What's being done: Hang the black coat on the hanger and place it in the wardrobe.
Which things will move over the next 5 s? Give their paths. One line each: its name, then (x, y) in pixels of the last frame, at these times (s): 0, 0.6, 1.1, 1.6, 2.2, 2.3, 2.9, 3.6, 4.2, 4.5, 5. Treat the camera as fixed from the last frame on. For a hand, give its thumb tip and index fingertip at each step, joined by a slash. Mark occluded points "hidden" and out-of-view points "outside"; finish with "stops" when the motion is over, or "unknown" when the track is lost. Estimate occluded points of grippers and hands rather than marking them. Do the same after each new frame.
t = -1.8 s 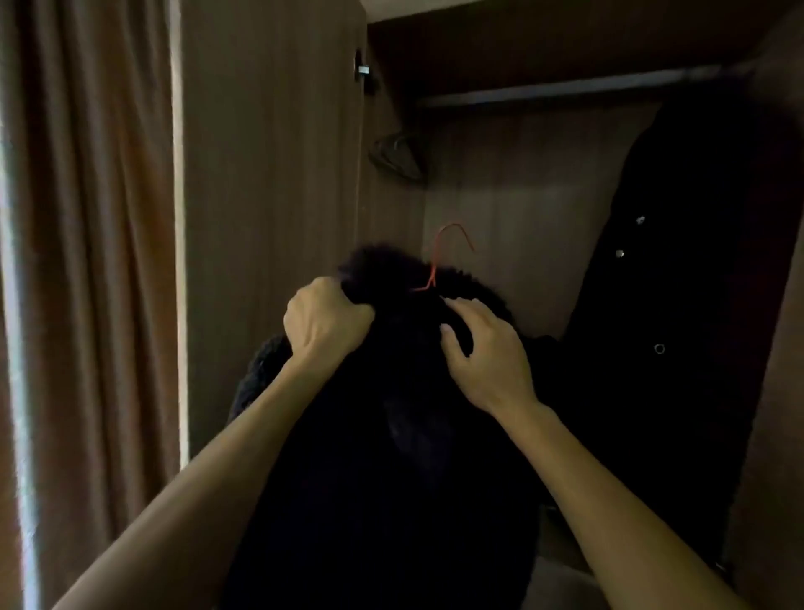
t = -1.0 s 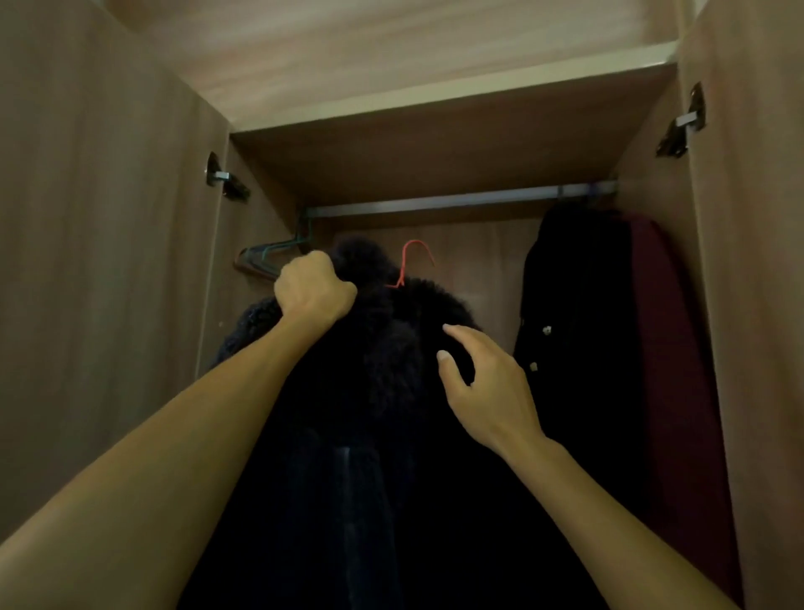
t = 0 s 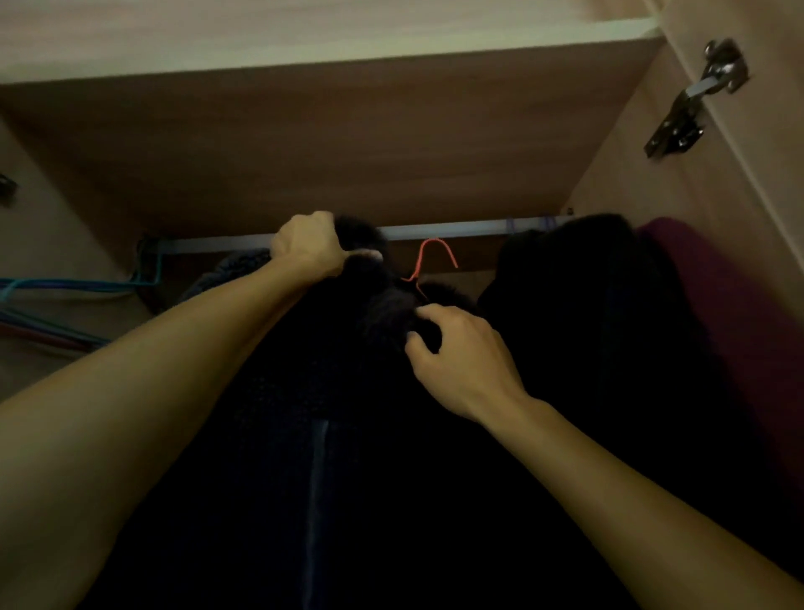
black fur-collared coat: (339, 434) (370, 399) (405, 375) (412, 361) (428, 357) (430, 361) (442, 390) outside hidden hidden hidden
red hanger: (418, 267) (395, 236) (410, 227) (412, 210) (424, 217) (426, 219) (438, 226) hidden hidden hidden hidden
left hand: (364, 250)/(331, 246) (319, 227)/(325, 234) (352, 225)/(352, 229) (354, 219)/(361, 228) (373, 224)/(375, 232) (377, 224)/(379, 234) (417, 266)/(404, 269) unknown
right hand: (407, 329)/(411, 304) (410, 320)/(405, 301) (435, 318)/(428, 300) (419, 318)/(415, 304) (417, 321)/(409, 309) (415, 317)/(407, 305) (430, 325)/(428, 310) (393, 263)/(384, 249) (373, 419)/(378, 367) outside unknown

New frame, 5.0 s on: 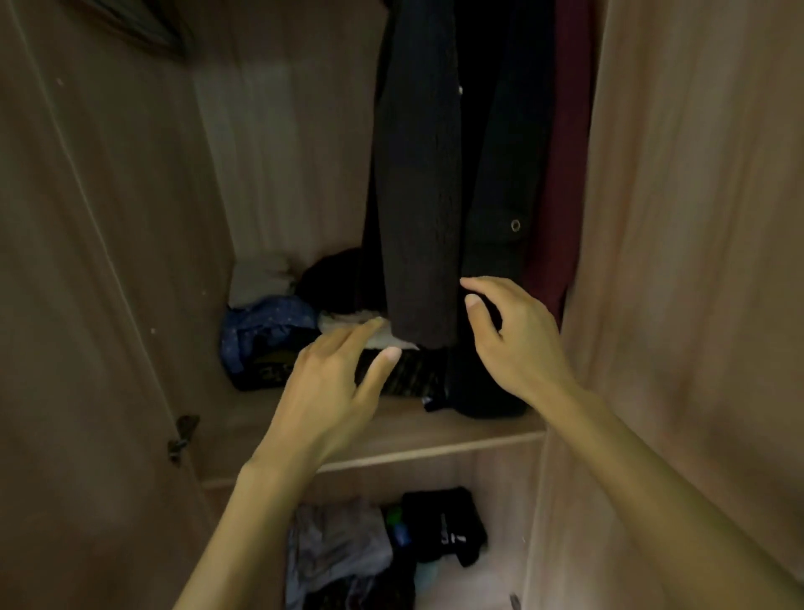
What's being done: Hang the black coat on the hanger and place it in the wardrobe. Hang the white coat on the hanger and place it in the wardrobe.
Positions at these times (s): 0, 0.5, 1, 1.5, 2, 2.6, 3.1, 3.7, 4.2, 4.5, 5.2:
left hand: (396, 347)/(382, 314) outside/(541, 578) unknown
right hand: (472, 296)/(461, 278) outside/(656, 607) unknown

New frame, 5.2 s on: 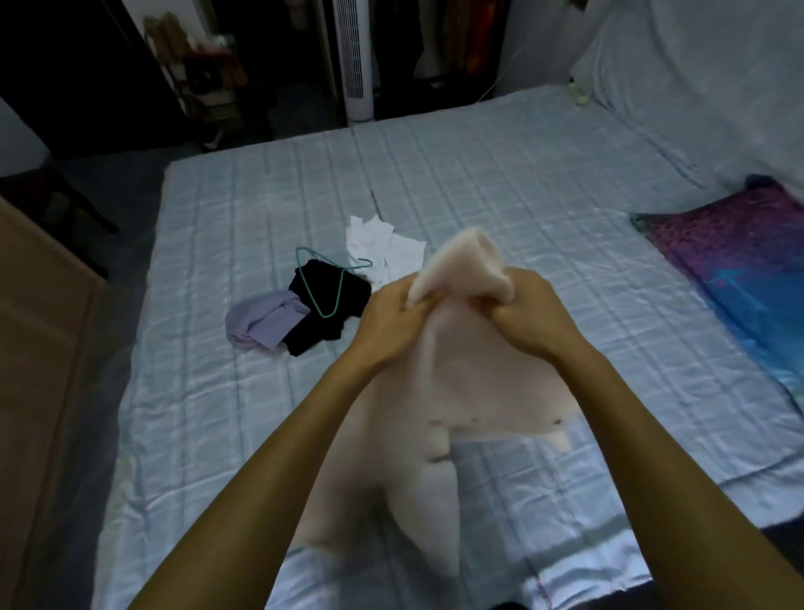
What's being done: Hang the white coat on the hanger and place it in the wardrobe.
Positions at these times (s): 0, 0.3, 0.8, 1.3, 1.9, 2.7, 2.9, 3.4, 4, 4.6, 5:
white fluffy coat: (433, 396) (418, 396) (418, 396) (418, 396) (426, 392) (432, 400) (439, 379) (527, 373) (546, 327) (455, 324) (461, 369)
left hand: (439, 285)/(445, 289) (435, 275)/(426, 263) (338, 422)/(328, 415) (298, 471)/(284, 476) (327, 441)/(332, 429) (431, 315)/(434, 326) (489, 317)/(499, 336) (501, 322)/(475, 303) (533, 102)/(573, 65) (315, 91)/(346, 89) (347, 253)/(348, 238)
right hand: (475, 295)/(476, 296) (479, 277)/(496, 247) (392, 420)/(396, 399) (309, 442)/(312, 425) (319, 424)/(304, 413) (411, 392)/(440, 334) (481, 358)/(474, 339) (652, 258)/(629, 207) (753, 282)/(745, 268) (695, 232)/(694, 206) (660, 237)/(648, 219)

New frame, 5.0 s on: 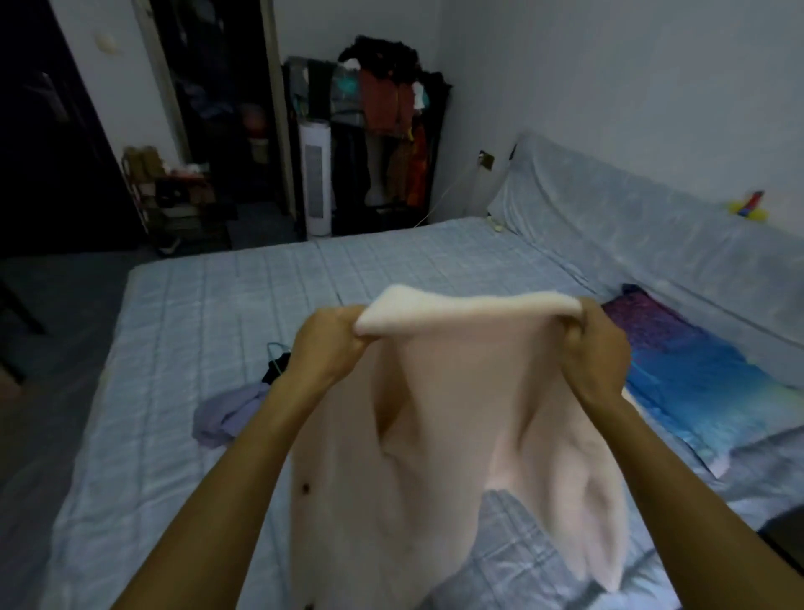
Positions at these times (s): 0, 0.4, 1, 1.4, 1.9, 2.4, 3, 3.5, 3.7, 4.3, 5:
white fluffy coat: (446, 434) (421, 461) (364, 439) (344, 433) (349, 436) (376, 451) (388, 486) (411, 486) (412, 485) (444, 454) (470, 446)
green hanger: (276, 357) (276, 357) (276, 357) (298, 357) (309, 324) (365, 323) (480, 425) (468, 438) (460, 425) (476, 406) (491, 377)
left hand: (384, 328)/(378, 319) (366, 379)/(358, 347) (308, 408)/(312, 402) (299, 423)/(299, 396) (303, 411)/(306, 395) (315, 366)/(310, 376) (322, 377)/(310, 371) (349, 377)/(341, 368) (377, 367)/(366, 358) (405, 357)/(402, 347) (456, 361)/(428, 333)
right hand: (576, 315)/(567, 305) (492, 359)/(487, 359) (352, 353)/(347, 353) (307, 373)/(310, 377) (330, 342)/(325, 349) (412, 350)/(399, 350) (554, 470)/(537, 469) (546, 474)/(528, 473) (528, 477)/(508, 469) (539, 480)/(517, 459) (569, 420)/(561, 405)

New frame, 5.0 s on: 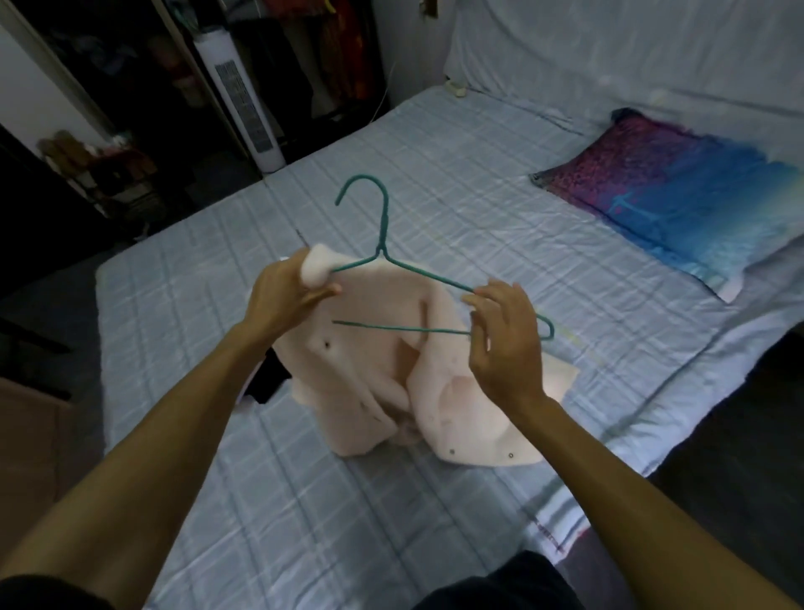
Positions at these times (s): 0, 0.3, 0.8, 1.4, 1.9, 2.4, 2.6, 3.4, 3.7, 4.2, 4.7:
white fluffy coat: (402, 365) (408, 353) (404, 342) (404, 343) (374, 346) (357, 331) (337, 298) (292, 313) (288, 285) (312, 248) (336, 290)
green hanger: (389, 289) (394, 287) (444, 273) (373, 269) (335, 254) (320, 198) (279, 175) (223, 144) (222, 114) (222, 131) (245, 124)
left hand: (344, 284)/(320, 259) (351, 283)/(329, 251) (396, 264)/(359, 247) (324, 277)/(298, 251) (252, 270)/(242, 247) (254, 214)/(239, 213) (208, 208)/(202, 219) (68, 116)/(70, 79) (169, 182)/(153, 136) (174, 175)/(175, 176) (191, 150)/(185, 197)
right hand: (484, 312)/(469, 298) (437, 376)/(426, 375) (434, 322)/(465, 313) (495, 277)/(490, 280) (502, 214)/(495, 190) (365, 182)/(368, 122) (356, 195)/(354, 153) (326, 151)/(360, 146) (317, 118)/(363, 123) (326, 89)/(386, 119) (318, 98)/(337, 53)

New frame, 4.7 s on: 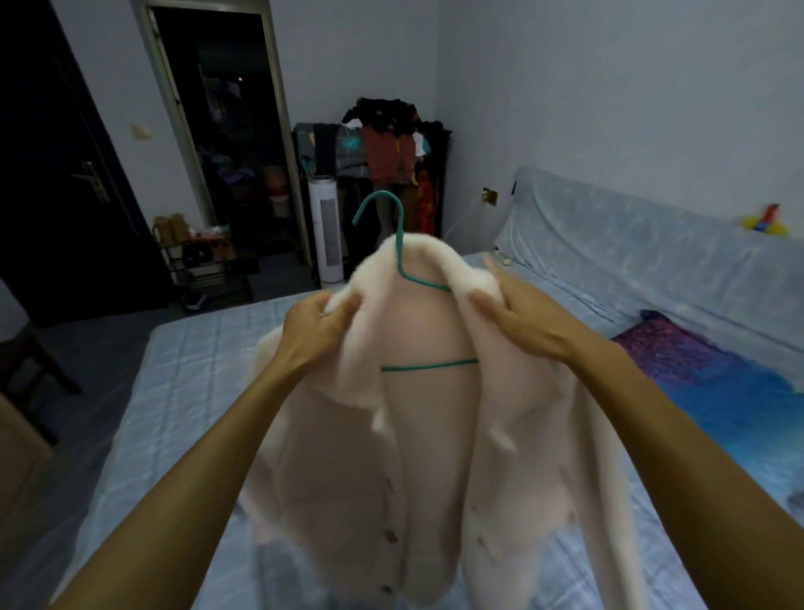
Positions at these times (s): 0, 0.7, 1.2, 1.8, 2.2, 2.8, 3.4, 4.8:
white fluffy coat: (433, 428) (355, 387) (261, 456) outside hidden hidden hidden hidden
green hanger: (408, 292) (335, 268) (229, 273) outside hidden hidden hidden hidden
left hand: (355, 294)/(335, 323) (289, 274)/(271, 302) (110, 303)/(140, 287) outside unknown
right hand: (469, 291)/(478, 260) (388, 285)/(407, 286) (305, 295)/(336, 299) (31, 385)/(116, 372) unknown

